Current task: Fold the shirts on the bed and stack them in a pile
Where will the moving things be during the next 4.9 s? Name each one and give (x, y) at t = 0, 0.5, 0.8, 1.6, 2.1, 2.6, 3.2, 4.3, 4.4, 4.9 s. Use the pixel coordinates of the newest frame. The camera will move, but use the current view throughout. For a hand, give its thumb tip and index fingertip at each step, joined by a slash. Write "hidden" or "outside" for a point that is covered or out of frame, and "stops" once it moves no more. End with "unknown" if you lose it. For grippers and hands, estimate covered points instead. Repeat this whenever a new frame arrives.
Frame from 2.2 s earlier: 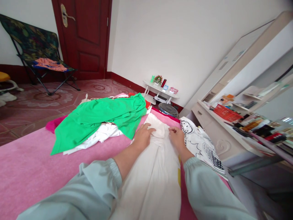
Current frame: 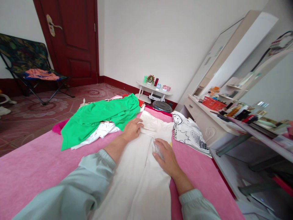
white T-shirt with yellow and pink lettering: (145, 156) (144, 164) (143, 165) (139, 172) (143, 187) (146, 178) (147, 177) (149, 141) stops
left hand: (140, 129)/(144, 128) (143, 134)/(145, 133) (141, 146)/(147, 144) (136, 159)/(145, 161) (134, 170)/(144, 184) (132, 198)/(135, 202) (155, 168)/(157, 153) (154, 162)/(157, 152) stops
right hand: (155, 153)/(154, 143) (153, 153)/(152, 144) (157, 155)/(154, 148) (150, 151)/(147, 149) outside outside (169, 148)/(166, 145) (163, 120)/(162, 120) (161, 121)/(161, 120) (157, 121)/(156, 120)

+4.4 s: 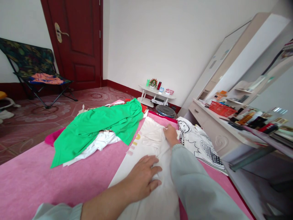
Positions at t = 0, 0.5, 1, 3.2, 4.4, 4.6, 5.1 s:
white T-shirt with yellow and pink lettering: (153, 153) (154, 152) (156, 154) (153, 166) (156, 164) (156, 164) (159, 172)
left hand: (160, 184)/(164, 170) (160, 184)/(164, 171) (160, 184)/(163, 171) (143, 136)/(139, 130) (160, 156)/(161, 144) (169, 159)/(166, 150) (164, 150)/(167, 147)
right hand: (166, 129)/(166, 128) (162, 129)/(160, 127) (167, 136)/(170, 131) (176, 151)/(179, 144) (145, 172)/(148, 154) (152, 169)/(149, 157) (176, 156)/(174, 153)

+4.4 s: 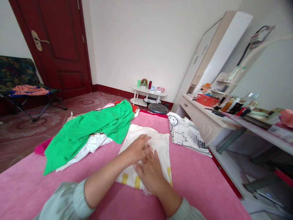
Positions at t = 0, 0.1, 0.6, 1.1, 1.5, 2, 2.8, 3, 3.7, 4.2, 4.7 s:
white T-shirt with yellow and pink lettering: (146, 156) (146, 156) (150, 163) (152, 163) (151, 164) (151, 165) (150, 164) (150, 164) (149, 165) (149, 165) (149, 159)
left hand: (149, 148)/(150, 138) (157, 150)/(155, 143) (154, 143)/(157, 140) (159, 139)/(159, 140) (157, 140)/(158, 142) (156, 143)/(159, 140) (155, 143)/(159, 134) (155, 143)/(158, 135) (162, 144)/(165, 141) (157, 145)/(159, 140) (145, 135)/(141, 130)
right hand: (136, 165)/(138, 149) (142, 161)/(139, 151) (163, 147)/(162, 144) (160, 141)/(159, 141) (163, 140)/(161, 136) (162, 137)/(159, 134) (166, 136)/(166, 136) (164, 136)/(165, 135) (166, 133)/(166, 130) (163, 139)/(162, 134) (162, 138)/(163, 133)

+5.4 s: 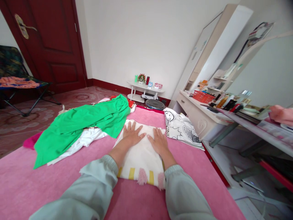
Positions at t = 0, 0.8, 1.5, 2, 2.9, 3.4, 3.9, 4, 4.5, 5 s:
left hand: (146, 134)/(142, 126) (131, 153)/(134, 140) (128, 167)/(126, 169) (150, 168)/(154, 155) (127, 125)/(127, 121) (128, 126)/(128, 124) (131, 120)/(131, 120) (132, 121)/(132, 121) (147, 135)/(145, 127) (146, 140)/(146, 132)
right hand: (148, 136)/(153, 129) (157, 154)/(159, 143) (162, 192)/(157, 189) (162, 166)/(157, 163) (160, 141)/(157, 137) (160, 142)/(156, 133) (160, 142)/(161, 133) (161, 142)/(162, 133) (159, 141)/(163, 131) (157, 139)/(163, 132)

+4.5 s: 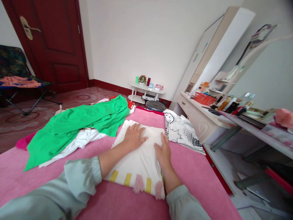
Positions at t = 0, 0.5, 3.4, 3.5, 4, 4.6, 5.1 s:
white T-shirt with yellow and pink lettering: (140, 157) (139, 156) hidden (154, 168) (155, 168) (167, 174) (164, 170)
left hand: (145, 137)/(144, 129) (144, 143)/(144, 134) unknown
right hand: (157, 144)/(162, 134) (156, 141)/(163, 135) (186, 157)/(186, 152) (183, 157)/(183, 153) (172, 163)/(175, 149) (166, 156)/(167, 150) (164, 155)/(167, 149)

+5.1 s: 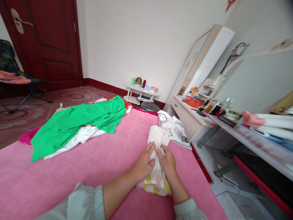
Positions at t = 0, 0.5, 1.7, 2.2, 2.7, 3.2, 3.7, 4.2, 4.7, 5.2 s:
white T-shirt with yellow and pink lettering: (157, 159) (169, 151) (175, 128) (170, 128) (171, 128) (173, 128) stops
left hand: (153, 160)/(156, 144) (147, 144)/(145, 137) (150, 147)/(147, 138) (150, 148)/(148, 139) (150, 149)/(148, 139) (149, 150)/(149, 139) (140, 144)/(141, 136) (142, 152)/(146, 145) (90, 130)/(86, 118) (70, 128)/(60, 126)
right hand: (157, 148)/(160, 144) (177, 136)/(176, 132) (178, 118)/(178, 117) (175, 122)/(175, 120) (170, 125)/(171, 124) (174, 139)/(173, 133) (136, 152)/(138, 141) (139, 157)/(139, 146) (139, 157)/(137, 153) (138, 157)/(136, 154)

